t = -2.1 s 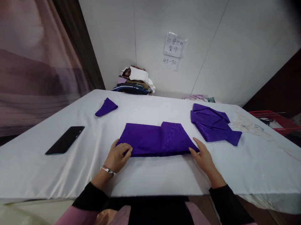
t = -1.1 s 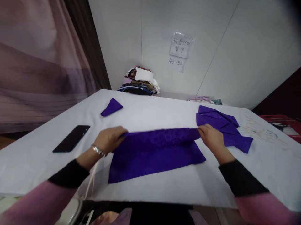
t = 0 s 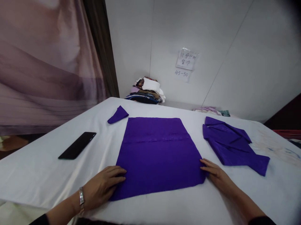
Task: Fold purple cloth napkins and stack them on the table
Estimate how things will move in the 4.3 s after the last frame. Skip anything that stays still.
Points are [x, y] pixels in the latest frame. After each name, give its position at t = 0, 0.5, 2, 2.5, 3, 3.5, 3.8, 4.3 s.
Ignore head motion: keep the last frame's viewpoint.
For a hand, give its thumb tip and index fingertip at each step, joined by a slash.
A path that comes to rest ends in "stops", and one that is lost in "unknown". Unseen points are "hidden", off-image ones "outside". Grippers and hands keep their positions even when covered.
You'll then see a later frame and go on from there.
purple cloth napkin: [157, 152] [158, 156] [165, 144] [164, 143] stops
left hand: [116, 184]/[127, 180] [125, 207]/[133, 183] [139, 125]/[138, 121] [139, 124]/[137, 121] [138, 122]/[136, 119] [159, 152]/[158, 141] [159, 151]/[158, 141] [153, 138]/[151, 131]
right hand: [207, 172]/[200, 168] [215, 180]/[209, 174] [194, 138]/[196, 143] [192, 136]/[193, 140] [193, 137]/[195, 134] [158, 157]/[160, 146] [192, 163]/[194, 153] [154, 146]/[157, 137]

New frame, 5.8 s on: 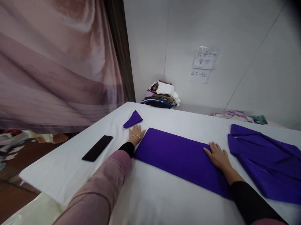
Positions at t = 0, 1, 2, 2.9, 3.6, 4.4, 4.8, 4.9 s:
left hand: [146, 130]/[142, 126] [158, 155]/[157, 143] [138, 175]/[142, 168] [160, 147]/[156, 138] [160, 147]/[155, 137] [142, 158]/[138, 147] [164, 171]/[161, 155] [158, 168]/[155, 154]
right hand: [207, 150]/[209, 144] [223, 184]/[225, 171] [227, 180]/[212, 165] [184, 147]/[186, 140] [189, 152]/[192, 144] [215, 173]/[218, 162] [175, 170]/[177, 156] [176, 170]/[178, 156]

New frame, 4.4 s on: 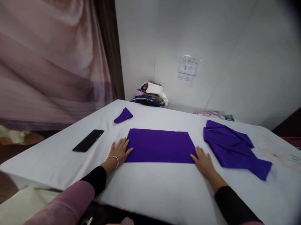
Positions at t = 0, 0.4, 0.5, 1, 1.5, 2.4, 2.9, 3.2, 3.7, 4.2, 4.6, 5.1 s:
left hand: [132, 148]/[128, 139] [151, 156]/[149, 145] [146, 154]/[144, 144] [147, 142]/[145, 135] [154, 137]/[151, 130] [135, 131]/[132, 127] [133, 155]/[133, 146] [119, 152]/[117, 144] [134, 144]/[131, 138] [140, 139]/[138, 133] [129, 140]/[126, 134] [131, 138]/[130, 134]
right hand: [191, 155]/[194, 148] [160, 154]/[163, 144] [161, 155]/[163, 145] [172, 147]/[174, 139] [177, 135]/[179, 131] [183, 136]/[186, 132] [178, 160]/[178, 150] [198, 163]/[199, 154] [159, 165]/[159, 153] unknown

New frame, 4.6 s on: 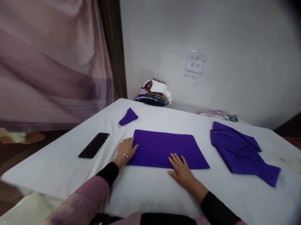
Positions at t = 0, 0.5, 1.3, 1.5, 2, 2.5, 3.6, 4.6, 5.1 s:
purple cloth napkin: [165, 149] [164, 148] [189, 151] [189, 151] [185, 149] [185, 148] stops
left hand: [137, 143]/[134, 137] [140, 141]/[137, 137] [187, 157]/[187, 151] [181, 171]/[184, 160] [177, 165]/[182, 158] [176, 165]/[182, 158] [179, 140]/[174, 133] [185, 161]/[181, 149] [175, 140]/[175, 135]
right hand: [169, 171]/[168, 158] [147, 171]/[150, 152] [211, 150]/[199, 149] [202, 153]/[197, 146] [201, 149]/[199, 140] [200, 146]/[200, 138] [181, 157]/[181, 147] [182, 167]/[182, 154] [167, 172]/[167, 155]

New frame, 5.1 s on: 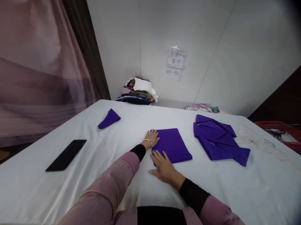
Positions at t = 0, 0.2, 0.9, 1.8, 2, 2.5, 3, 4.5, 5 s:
purple cloth napkin: [169, 145] [169, 145] [169, 145] [169, 145] [169, 145] [163, 145] stops
left hand: [159, 138]/[159, 133] [158, 138]/[158, 132] [156, 125]/[151, 120] [163, 171]/[162, 156] [162, 170]/[163, 155] [141, 149]/[143, 151] [151, 151]/[149, 140] [152, 150]/[148, 140] [162, 172]/[163, 165]
right hand: [149, 172]/[150, 155] [149, 172]/[150, 155] [150, 172]/[151, 153] [178, 169]/[179, 156] [186, 167]/[186, 156] [175, 175]/[167, 168] [143, 148]/[142, 138] [183, 136]/[184, 133] [181, 141]/[181, 139]

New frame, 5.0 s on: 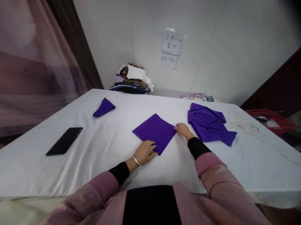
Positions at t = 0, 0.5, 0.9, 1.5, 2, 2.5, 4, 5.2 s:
purple cloth napkin: [156, 132] [157, 132] [157, 132] [155, 132] [154, 130] [156, 141] [153, 136] [152, 136]
left hand: [157, 153]/[158, 148] [140, 137]/[139, 130] [140, 137]/[139, 130] [154, 150]/[158, 149] [140, 142]/[144, 143] [158, 163]/[163, 149] [133, 150]/[134, 139] [127, 152]/[133, 142]
right hand: [175, 128]/[175, 126] [144, 159]/[144, 144] [154, 167]/[152, 151] [174, 129]/[175, 128] [172, 135]/[173, 136] [168, 154]/[167, 148] [154, 125]/[154, 125] [153, 126]/[153, 123]

